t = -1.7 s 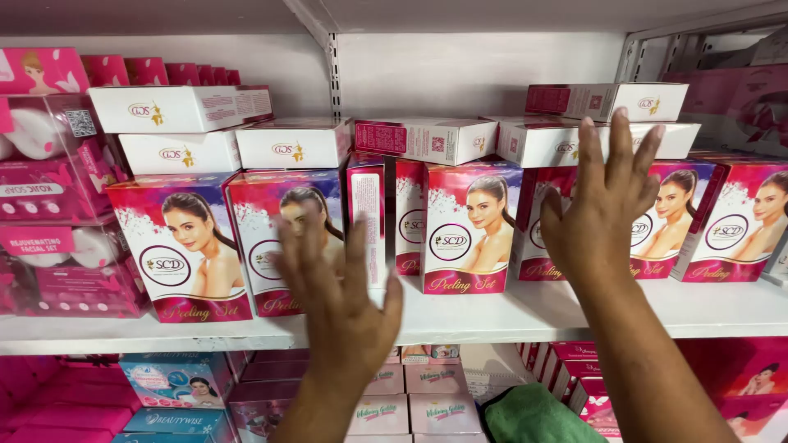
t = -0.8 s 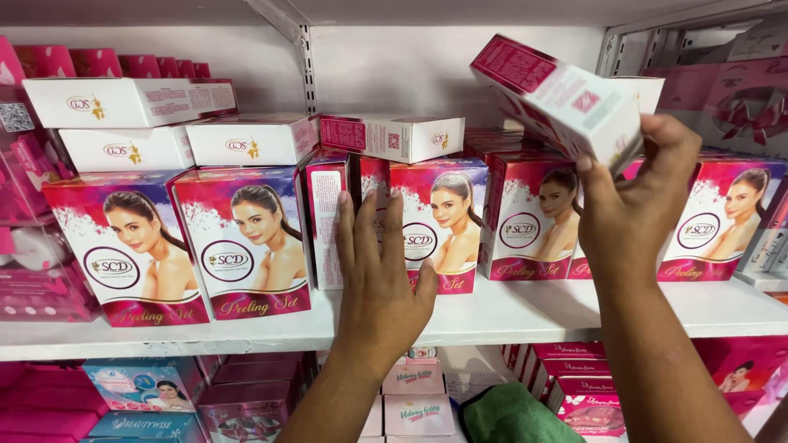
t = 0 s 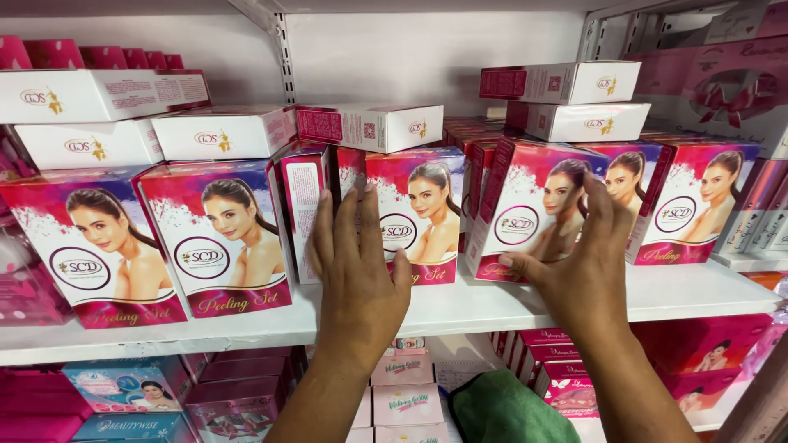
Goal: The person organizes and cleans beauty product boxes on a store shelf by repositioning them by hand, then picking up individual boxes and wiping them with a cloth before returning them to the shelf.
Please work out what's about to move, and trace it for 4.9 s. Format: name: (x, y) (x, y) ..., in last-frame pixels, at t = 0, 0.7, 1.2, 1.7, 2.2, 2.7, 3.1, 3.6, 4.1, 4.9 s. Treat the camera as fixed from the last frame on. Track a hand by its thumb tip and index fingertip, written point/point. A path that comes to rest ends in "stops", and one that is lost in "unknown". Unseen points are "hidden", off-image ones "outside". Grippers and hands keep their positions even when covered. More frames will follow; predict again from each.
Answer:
pink and white SCD Peeling Set box: (532, 212) (536, 214) (716, 207) (713, 189) stops
pink and white SCD Peeling Set box: (415, 219) (433, 217) (452, 210) (530, 177) (606, 200) (639, 209) stops
pink and white SCD Peeling Set box: (560, 82) (560, 82) (560, 82) (560, 82) (560, 82) (560, 82) (560, 96) (568, 95) (563, 92) (549, 214)
pink and white SCD Peeling Set box: (579, 121) (579, 121) (579, 121) (579, 121) (579, 121) (579, 121) (579, 131) (574, 131) (564, 138) (486, 198)
left hand: (398, 254)/(367, 189) (417, 259)/(374, 194) (416, 250)/(377, 193) (433, 242)/(421, 170) (558, 242)/(523, 190) (549, 177)/(538, 139) (580, 141)/(543, 52) (570, 131)/(553, 79) (550, 134)/(526, 70) (507, 304)/(520, 269)
right hand: (502, 260)/(595, 174) (479, 261)/(571, 168) (644, 245)/(766, 178) (615, 229)/(721, 166) (612, 243)/(648, 189) (557, 239)/(614, 182) (558, 241)/(616, 182) (562, 240)/(616, 185) (565, 245)/(621, 191) (534, 292)/(560, 250)

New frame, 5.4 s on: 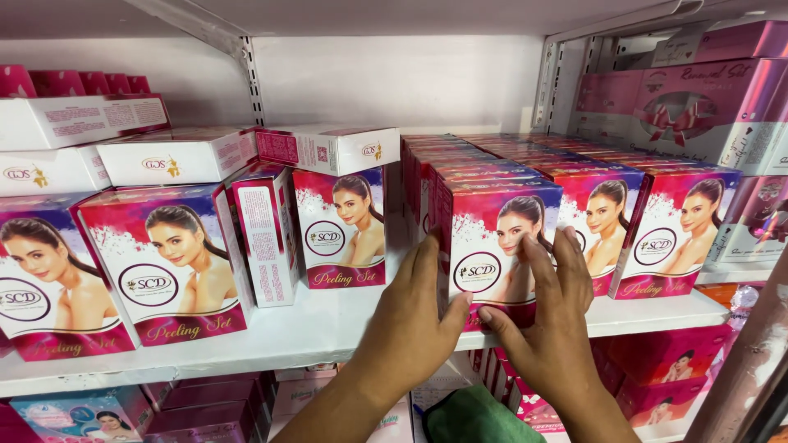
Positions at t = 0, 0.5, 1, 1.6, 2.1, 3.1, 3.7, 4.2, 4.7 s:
pink and white SCD Peeling Set box: (499, 255) (529, 251) (597, 198) (610, 147) (610, 119) (460, 98) (519, 98) (600, 99) (663, 100)
pink and white SCD Peeling Set box: (440, 234) (478, 222) stops
pink and white SCD Peeling Set box: (329, 149) (329, 149) (329, 149) (329, 127) (454, 130) (452, 135) (500, 128) (565, 131) (620, 134)
left hand: (464, 295)/(429, 237) (482, 300)/(455, 237) (511, 279)/(502, 194) (349, 147)/(324, 108) (461, 152)/(445, 101) (444, 164)/(414, 116) (436, 131)/(418, 95) (410, 141)/(391, 111) (400, 141)/(383, 111)
right hand: (485, 313)/(530, 239) (503, 308)/(556, 258) (540, 295)/(601, 201) (576, 239)/(636, 170) (587, 188)/(659, 143) (471, 158)/(500, 67) (526, 148)/(569, 67) unknown

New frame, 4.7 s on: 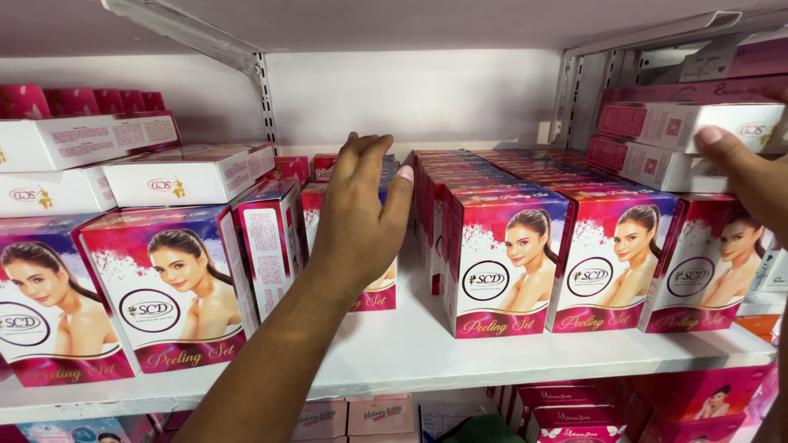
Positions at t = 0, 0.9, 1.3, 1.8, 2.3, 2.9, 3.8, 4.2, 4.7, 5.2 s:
pink and white SCD Peeling Set box: (696, 126) (779, 125) stops
pink and white SCD Peeling Set box: (351, 252) (351, 252) (351, 252) (354, 249) (354, 284) (321, 303) (605, 116) (629, 135) (638, 125) (638, 125)
pink and white SCD Peeling Set box: hidden hidden hidden hidden (406, 210) (422, 244) (612, 169) (628, 183) (619, 169) (619, 169)
pink and white SCD Peeling Set box: hidden hidden hidden hidden hidden hidden (384, 234) (384, 234) (384, 234) (373, 210)
left hand: (404, 173)/(386, 140) (373, 231)/(356, 183) (356, 240)/(336, 172) (353, 236)/(307, 177) (341, 250)/(314, 201) (303, 329)/(300, 268) (590, 181)/(547, 97) (614, 182)/(582, 121) (394, 167)/(396, 130) (376, 197)/(381, 160)
right hand: (701, 132)/(746, 102) (478, 234)/(511, 157) (379, 266)/(423, 206) (362, 281)/(396, 222) (357, 324)/(433, 232) (364, 389)/(408, 281) (680, 118)/(658, 116) (681, 176)/(727, 120) (503, 281)/(530, 231) (372, 335)/(364, 274)

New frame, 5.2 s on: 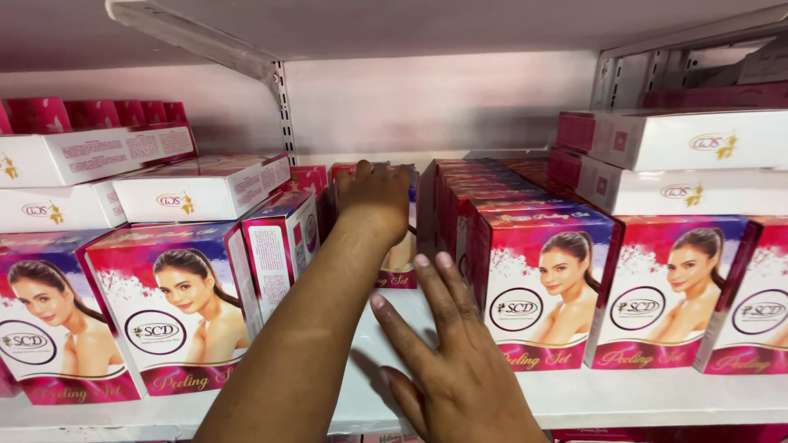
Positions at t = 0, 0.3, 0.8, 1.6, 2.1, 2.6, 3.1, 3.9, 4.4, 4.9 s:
pink and white SCD Peeling Set box: (388, 234) (382, 237) (380, 290) (466, 399) hidden (599, 119) (571, 143) stops
pink and white SCD Peeling Set box: hidden hidden (439, 270) (518, 276) (619, 284) (576, 209) (565, 203) (560, 196) stops
left hand: (394, 213)/(400, 174) (402, 241)/(411, 178) (397, 306)/(423, 208) (440, 442)/(329, 279) (576, 264)/(484, 127) (547, 166)/(461, 116) (553, 166)/(498, 146) (408, 212)/(397, 160) (390, 185)/(376, 153) (388, 204)/(385, 159)
right hand: (383, 372)/(376, 305) (384, 376)/(390, 292) (408, 357)/(458, 270) (470, 367)/(551, 225) (719, 103)/(610, 90) (578, 216)/(626, 94) (570, 217)/(623, 124) (419, 338)/(409, 281) (418, 343)/(415, 284) (421, 345)/(421, 286)

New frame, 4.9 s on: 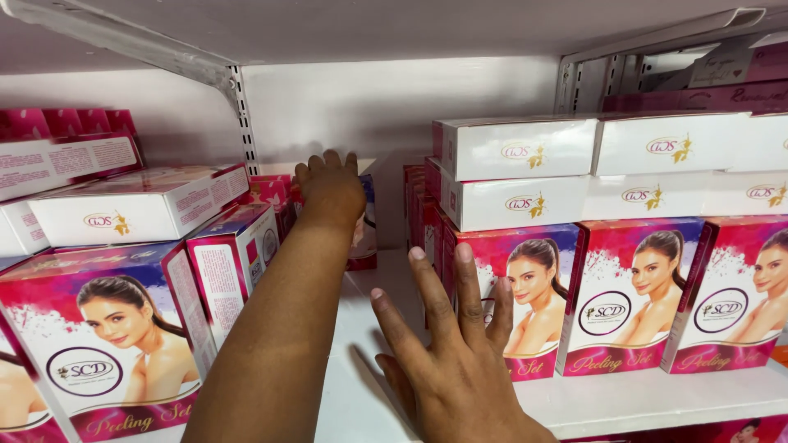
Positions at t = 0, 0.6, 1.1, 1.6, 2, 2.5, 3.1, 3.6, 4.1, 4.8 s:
pink and white SCD Peeling Set box: (347, 225) (351, 268) (312, 360) (390, 332) hidden hidden outside (712, 44) (644, 58) (608, 63)
pink and white SCD Peeling Set box: hidden hidden (388, 296) (285, 297) (332, 195) (418, 114) (466, 64) (514, 67) (500, 68) (495, 87)
left hand: (353, 208)/(349, 161) (340, 254)/(360, 201) (286, 330)/(372, 229) outside/(260, 241) outside/(422, 270) (708, 394)/outside (531, 91)/(390, 52) (530, 14)/outside (516, 38)/(410, 30) (297, 243)/(265, 161)
right hand: (380, 357)/(377, 297) (375, 358)/(383, 303) (334, 393)/(416, 260) (409, 335)/(485, 232) (617, 251)/(640, 127) (715, 297)/outside outside (692, 41)/outside (651, 61)/outside (301, 262)/(290, 181)

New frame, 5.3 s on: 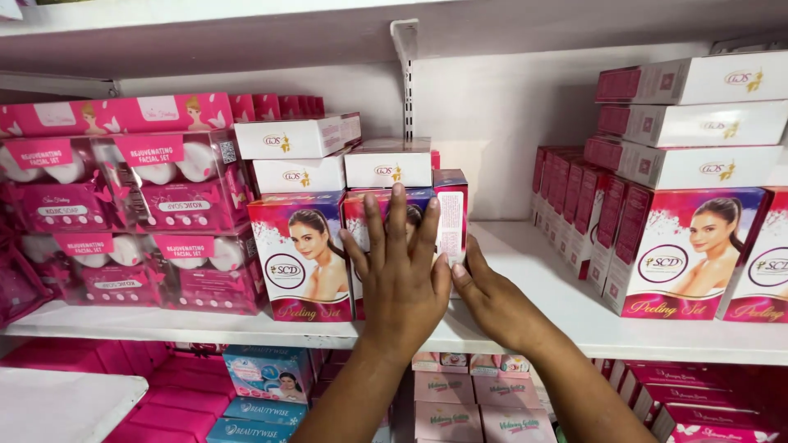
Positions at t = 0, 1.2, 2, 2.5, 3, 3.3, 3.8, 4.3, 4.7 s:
pink and white SCD Peeling Set box: (451, 221) (486, 217) (375, 130) (352, 134) (352, 134) (352, 134) hidden hidden hidden
green cloth: (582, 428) (582, 428) (582, 428) (582, 428) (582, 428) (582, 428) (582, 428) outside (627, 427)
left hand: (443, 255)/(431, 201) (496, 305)/(510, 263) (383, 124)/(363, 86) (457, 153)/(423, 133) (553, 330)/(551, 267) (554, 373)/(538, 327) outside/(570, 395) outside/(557, 408) outside/(577, 401)
right hand: (455, 263)/(471, 231) (503, 293)/(500, 270) (461, 289)/(475, 238) (482, 301)/(501, 256) (545, 333)/(568, 285) (551, 381)/(557, 342) outside/(613, 401) outside/(632, 441) (678, 411)/(697, 398)

